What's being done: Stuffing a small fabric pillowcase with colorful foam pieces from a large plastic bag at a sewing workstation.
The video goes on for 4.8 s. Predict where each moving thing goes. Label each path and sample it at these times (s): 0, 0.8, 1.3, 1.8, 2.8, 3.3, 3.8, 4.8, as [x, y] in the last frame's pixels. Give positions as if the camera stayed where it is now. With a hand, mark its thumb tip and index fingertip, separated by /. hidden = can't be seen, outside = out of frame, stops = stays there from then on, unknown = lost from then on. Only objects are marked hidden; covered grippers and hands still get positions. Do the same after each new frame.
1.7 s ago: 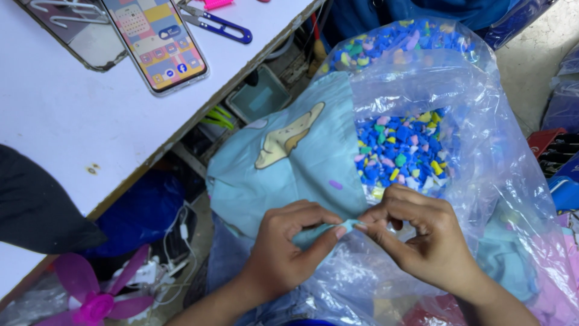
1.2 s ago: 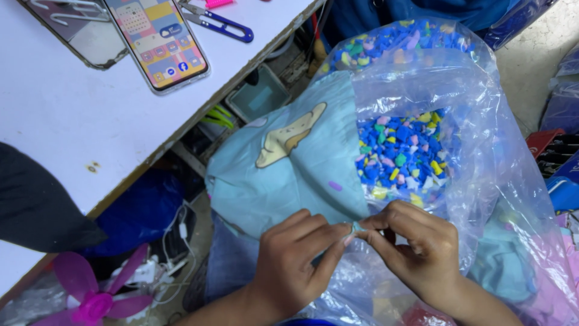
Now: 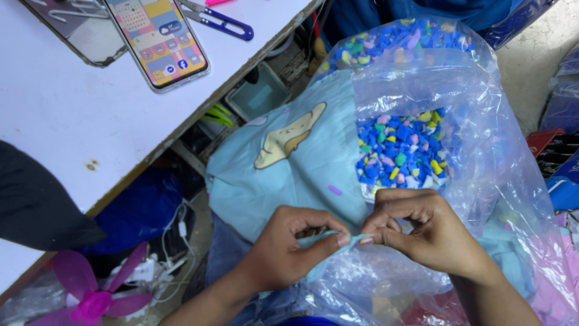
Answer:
left hand: [349, 237]/[351, 245] [351, 245]/[353, 248] [349, 237]/[350, 245] [342, 229]/[346, 234] [347, 226]/[337, 233] [348, 233]/[349, 241] [350, 236]/[348, 249] [344, 231]/[346, 239]

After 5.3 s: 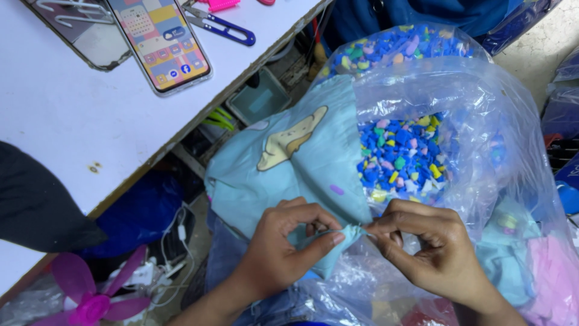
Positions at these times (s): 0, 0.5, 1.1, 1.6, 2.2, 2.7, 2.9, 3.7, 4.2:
left hand: [343, 236]/[338, 238] [351, 231]/[347, 236] [347, 242]/[349, 246] [350, 248]/[351, 252] [356, 247]/[356, 251] [348, 239]/[345, 245] [348, 240]/[346, 244] [350, 236]/[342, 244] [352, 234]/[348, 239]
right hand: [373, 233]/[364, 232] [365, 235]/[361, 228] [372, 241]/[368, 244] [376, 244]/[368, 248] [370, 248]/[369, 250] [379, 237]/[374, 239] [381, 239]/[374, 239] [380, 244]/[372, 241] [367, 241]/[365, 236]

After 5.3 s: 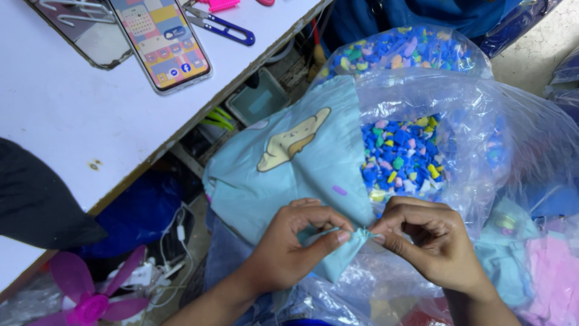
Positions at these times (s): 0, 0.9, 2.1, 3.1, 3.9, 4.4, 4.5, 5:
left hand: [350, 233]/[350, 240] [348, 234]/[348, 239] [347, 232]/[348, 231] [349, 231]/[348, 240] [357, 246]/[342, 245] stops
right hand: [375, 234]/[372, 237] [379, 233]/[373, 233] [376, 242]/[372, 237] [386, 253]/[385, 247] [387, 249]/[385, 246] stops

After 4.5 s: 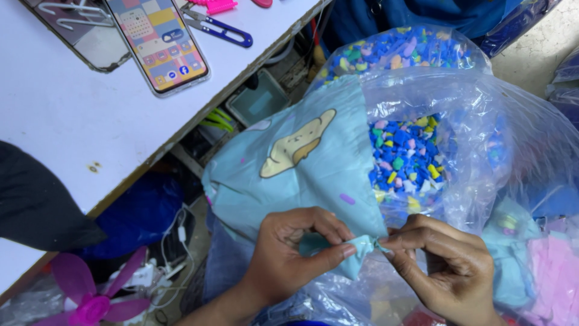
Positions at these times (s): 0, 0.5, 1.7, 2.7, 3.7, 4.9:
light blue cartoon-print pillowcase: [299, 179] [298, 178] [296, 182] [296, 183] [287, 182] [222, 211]
left hand: [353, 248]/[339, 248] [354, 244]/[338, 246] [355, 257]/[331, 241] [358, 265]/[327, 233] [343, 252]/[312, 215] [245, 271]/[213, 253]
right hand: [388, 247]/[384, 244] [387, 248]/[384, 245] [380, 256]/[379, 255] [383, 257]/[379, 261] [377, 251]/[373, 248] [323, 227]/[312, 230]

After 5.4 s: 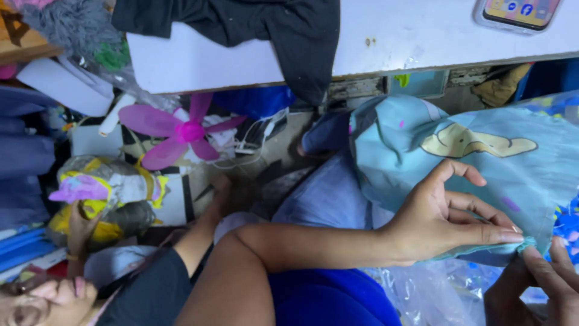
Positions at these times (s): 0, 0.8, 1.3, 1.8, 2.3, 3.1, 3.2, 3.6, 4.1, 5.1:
light blue cartoon-print pillowcase: [461, 176] [501, 184] [514, 185] [515, 182] [517, 180] [530, 193] [542, 187] outside [568, 184] [572, 189]
left hand: [505, 234]/[481, 190] [544, 259]/[506, 213] [543, 232]/[501, 188] [486, 142]/[446, 101] [546, 288]/[541, 256] [527, 221]/[506, 216] [540, 182]/[512, 181] [567, 233]/[535, 221] [550, 288]/[524, 275] [521, 238]/[525, 242]
right hand: [540, 252]/[533, 253] [543, 288]/[564, 261] [560, 273]/[560, 277] outside outside [527, 243]/[524, 236] [562, 224]/[559, 225] [572, 260]/[573, 267] [539, 248]/[517, 228] [531, 256]/[525, 250]

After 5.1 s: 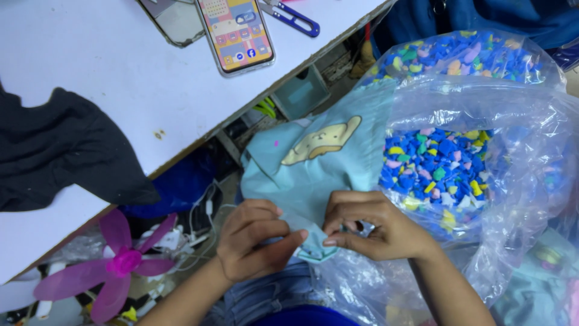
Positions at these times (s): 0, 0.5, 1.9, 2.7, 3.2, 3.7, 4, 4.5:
left hand: [299, 236]/[304, 237] [306, 253]/[305, 251] [354, 226]/[339, 239] [366, 196]/[382, 194] [364, 204]/[380, 193] [367, 207]/[370, 201] [375, 217]/[374, 212] [373, 226]/[374, 219]
right hand: [325, 241]/[323, 236] [355, 244]/[360, 240] [382, 251]/[377, 250] [396, 196]/[400, 194] [399, 202]/[403, 202] [380, 222]/[380, 216] [386, 218]/[382, 211] [392, 237]/[378, 227]

